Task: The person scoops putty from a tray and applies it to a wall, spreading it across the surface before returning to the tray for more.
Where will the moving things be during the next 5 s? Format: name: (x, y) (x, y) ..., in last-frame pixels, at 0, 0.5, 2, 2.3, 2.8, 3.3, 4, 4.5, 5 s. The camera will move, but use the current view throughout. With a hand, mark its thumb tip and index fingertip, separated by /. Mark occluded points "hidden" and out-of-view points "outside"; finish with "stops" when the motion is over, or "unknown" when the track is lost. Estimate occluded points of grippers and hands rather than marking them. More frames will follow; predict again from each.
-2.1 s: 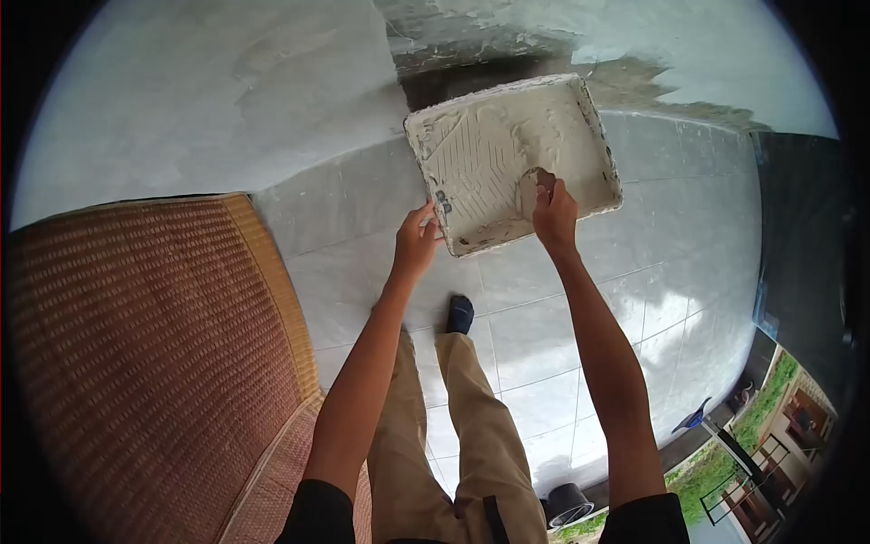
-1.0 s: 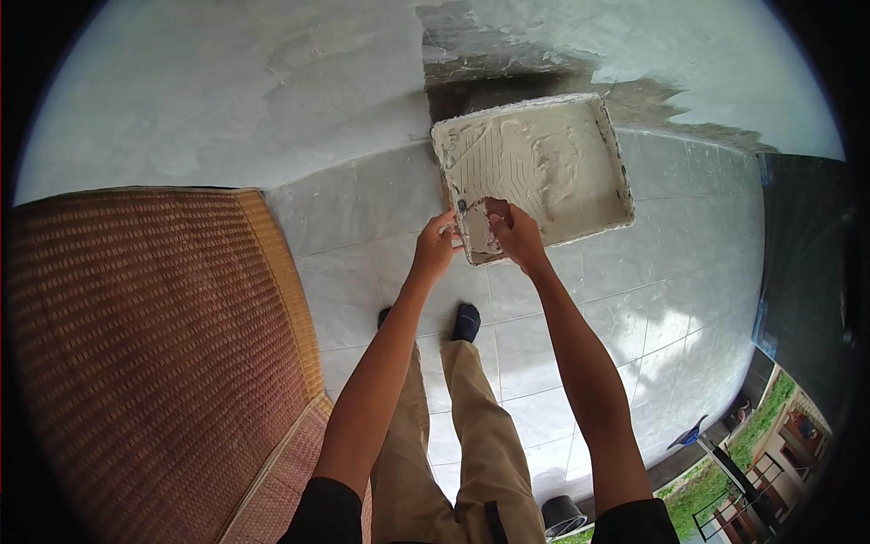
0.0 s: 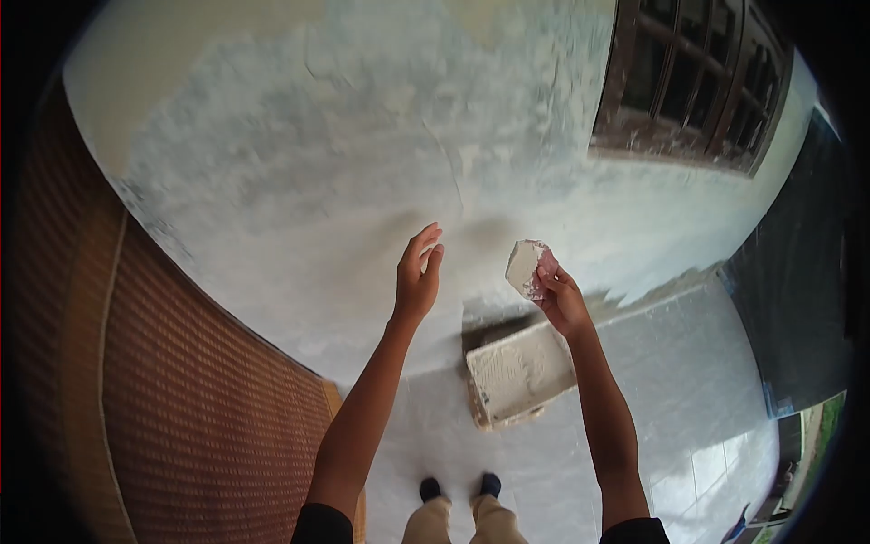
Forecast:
reddish putty scraper: (530, 269) (545, 58) (433, 11) (439, 30) (453, 88) outside outside outside outside
left hand: (439, 246)/(437, 226) (357, 73)/(333, 35) (357, 72)/(326, 36) (360, 69)/(326, 35) (362, 64)/(333, 23) (361, 64)/(341, 27) (361, 65)/(342, 29) unknown
right hand: (542, 270)/(534, 259) (568, 65)/(555, 47) (440, 30)/(433, 2) (442, 53)/(433, 23) (456, 108)/(438, 81) outside outside outside outside

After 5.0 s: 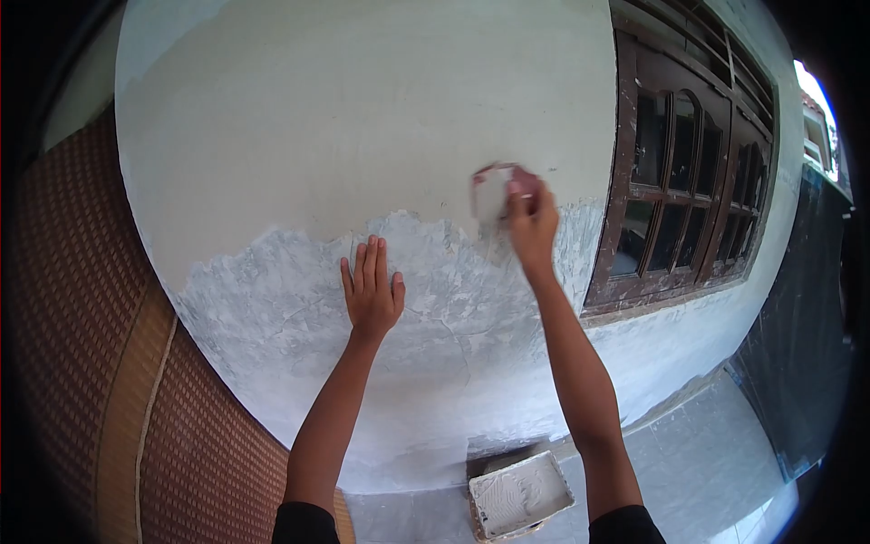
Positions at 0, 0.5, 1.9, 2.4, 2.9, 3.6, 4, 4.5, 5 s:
reddish putty scraper: (507, 194) (541, 201) (497, 229) (561, 204) (466, 214) (482, 200) (474, 204) (473, 196) (528, 187)
right hand: (513, 185)/(525, 181) (551, 193)/(549, 190) (505, 221)/(508, 212) (569, 194)/(567, 189) (474, 208)/(481, 200) (491, 191)/(497, 183) (475, 202)/(492, 193) (484, 188)/(490, 188) (538, 176)/(538, 180)

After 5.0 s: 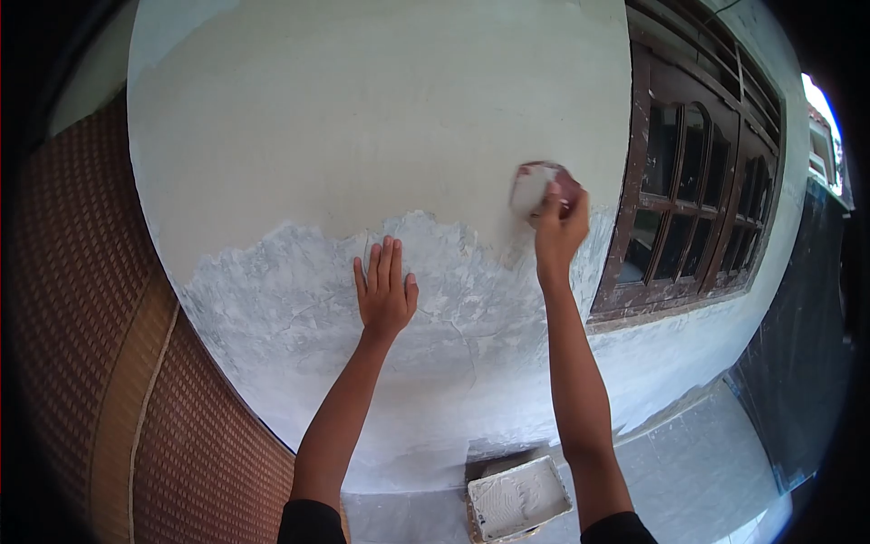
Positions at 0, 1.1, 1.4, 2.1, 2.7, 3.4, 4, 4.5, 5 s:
reddish putty scraper: (545, 192) (567, 184) (589, 189) (584, 190) (570, 202) (559, 207) (493, 216) (554, 182) (602, 167)
right hand: (555, 182)/(554, 185) (582, 178)/(581, 174) (601, 187)/(600, 187) (593, 184)/(591, 181) (578, 190)/(578, 191) (565, 200)/(565, 201) (501, 212)/(510, 203) (561, 172)/(566, 168) (613, 160)/(611, 159)

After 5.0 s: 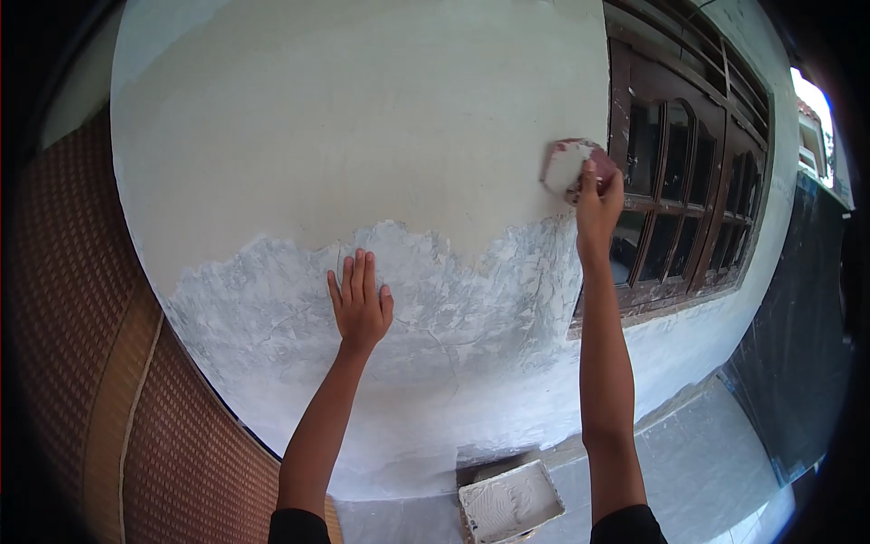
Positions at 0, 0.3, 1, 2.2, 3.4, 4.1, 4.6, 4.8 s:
reddish putty scraper: (579, 169) (576, 172) (511, 194) (528, 200) (582, 181) (493, 195) (570, 185) (491, 204)
right hand: (590, 161)/(589, 159) (581, 161)/(580, 158) (518, 186)/(521, 180) (536, 190)/(536, 187) (595, 173)/(592, 175) (506, 191)/(510, 183) (572, 182)/(575, 178) (502, 198)/(510, 193)

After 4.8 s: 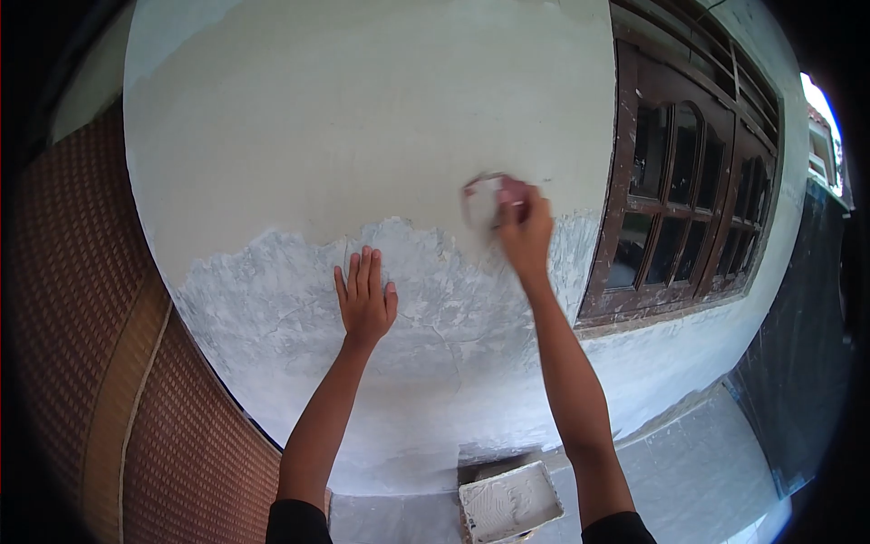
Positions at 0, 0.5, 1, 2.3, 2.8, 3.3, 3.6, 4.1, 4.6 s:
reddish putty scraper: (496, 203) (569, 205) (563, 201) (562, 177) (599, 162) (531, 191) (569, 182) (570, 195) (606, 187)
right hand: (507, 197)/(515, 192) (576, 197)/(578, 200) (576, 194)/(578, 191) (569, 169)/(573, 162) (596, 154)/(598, 147) (548, 178)/(547, 169) (579, 173)/(577, 172) (582, 186)/(587, 184) (617, 181)/(613, 182)

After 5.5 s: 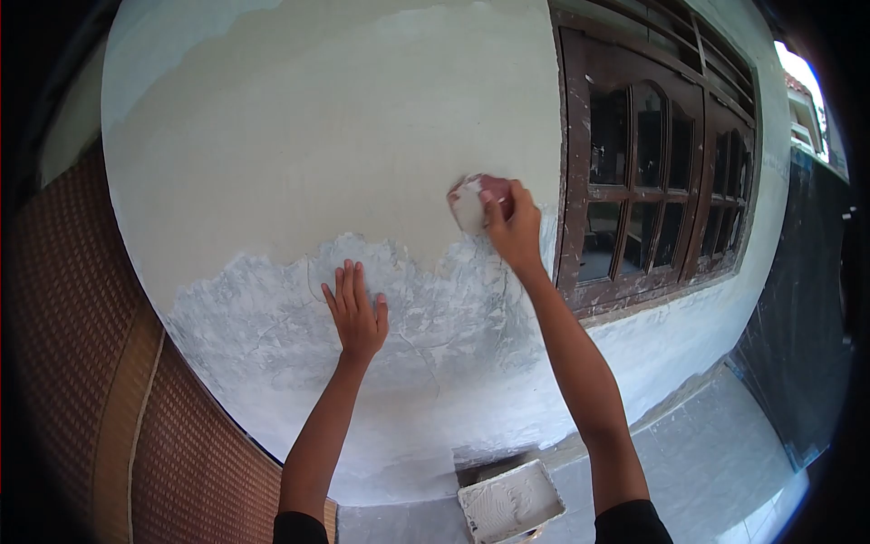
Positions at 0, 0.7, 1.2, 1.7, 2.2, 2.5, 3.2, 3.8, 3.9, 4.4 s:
reddish putty scraper: (481, 203) (498, 185) (541, 163) (526, 174) (517, 183) (491, 185) (473, 186) (534, 195) (507, 197) (436, 223)
right hand: (495, 192)/(503, 184) (504, 177)/(512, 168) (547, 152)/(555, 147) (540, 161)/(543, 164) (518, 176)/(526, 176) (499, 176)/(510, 172) (487, 176)/(493, 174) (538, 183)/(540, 181) (518, 186)/(518, 183) (443, 216)/(449, 208)

